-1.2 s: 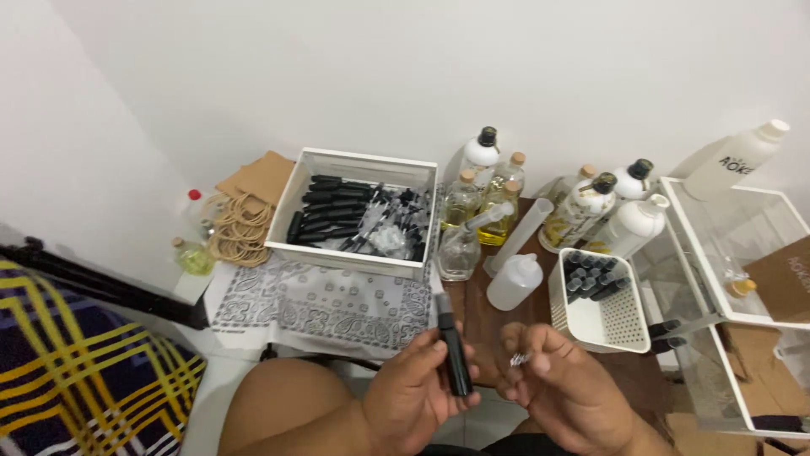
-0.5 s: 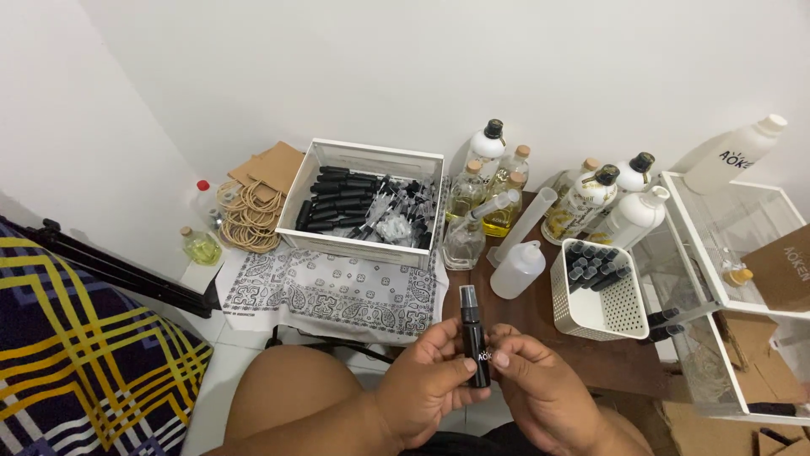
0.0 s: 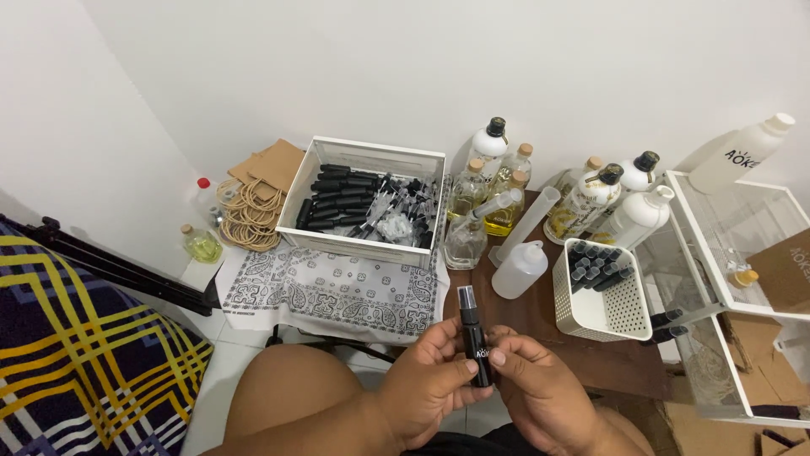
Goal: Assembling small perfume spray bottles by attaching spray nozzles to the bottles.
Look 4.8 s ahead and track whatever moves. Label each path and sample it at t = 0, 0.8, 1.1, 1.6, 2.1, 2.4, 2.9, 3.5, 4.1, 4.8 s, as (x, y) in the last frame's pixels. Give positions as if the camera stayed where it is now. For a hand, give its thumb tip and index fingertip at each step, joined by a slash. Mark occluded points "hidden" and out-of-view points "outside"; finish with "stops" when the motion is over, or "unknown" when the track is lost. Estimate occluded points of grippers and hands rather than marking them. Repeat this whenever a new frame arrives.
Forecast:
small white-lettered logo sticker: (483, 353) (479, 348) (477, 348) (478, 349) (480, 354) (485, 360) (474, 361) (470, 364) (465, 368) (461, 364)
left hand: (479, 363)/(475, 319) (478, 359)/(477, 319) (477, 355)/(477, 319) (476, 349)/(481, 320) (477, 355)/(478, 321) (482, 360)/(490, 331) (471, 353)/(494, 330) (469, 358)/(485, 322) (464, 356)/(484, 329) (453, 373)/(486, 328)
right hand: (494, 355)/(491, 352) (489, 350)/(494, 359) (487, 349)/(492, 356) (490, 347)/(491, 353) (490, 351)/(490, 354) (507, 342)/(489, 347) (486, 360)/(485, 364) (472, 369)/(472, 365) (470, 372)/(465, 373) (479, 361)/(463, 375)

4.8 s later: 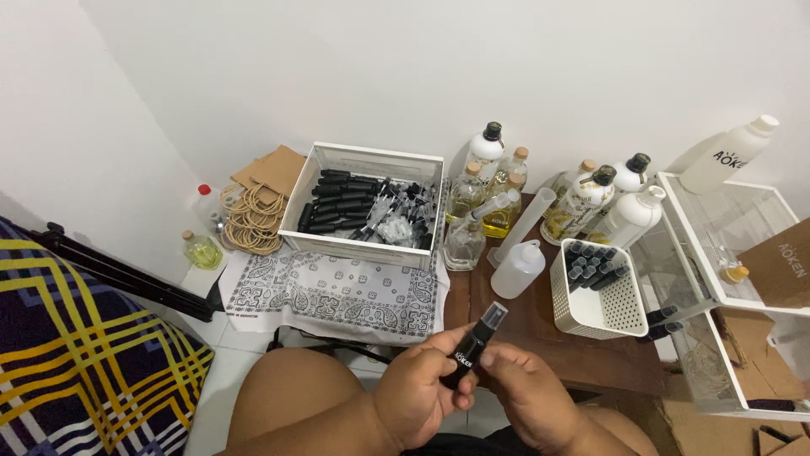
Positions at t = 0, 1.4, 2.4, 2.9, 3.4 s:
small black spray bottle with clear cap: (472, 346) (675, 358) (664, 348) stops
left hand: (455, 368)/(486, 325) (363, 303)/(379, 302) (370, 296)/(385, 296) (357, 285)/(376, 291) (359, 305)/(355, 290)
right hand: (480, 357)/(465, 371) (658, 351)/(673, 359) (641, 354)/(654, 354) (600, 376)/(618, 387) (620, 364)/(627, 373)

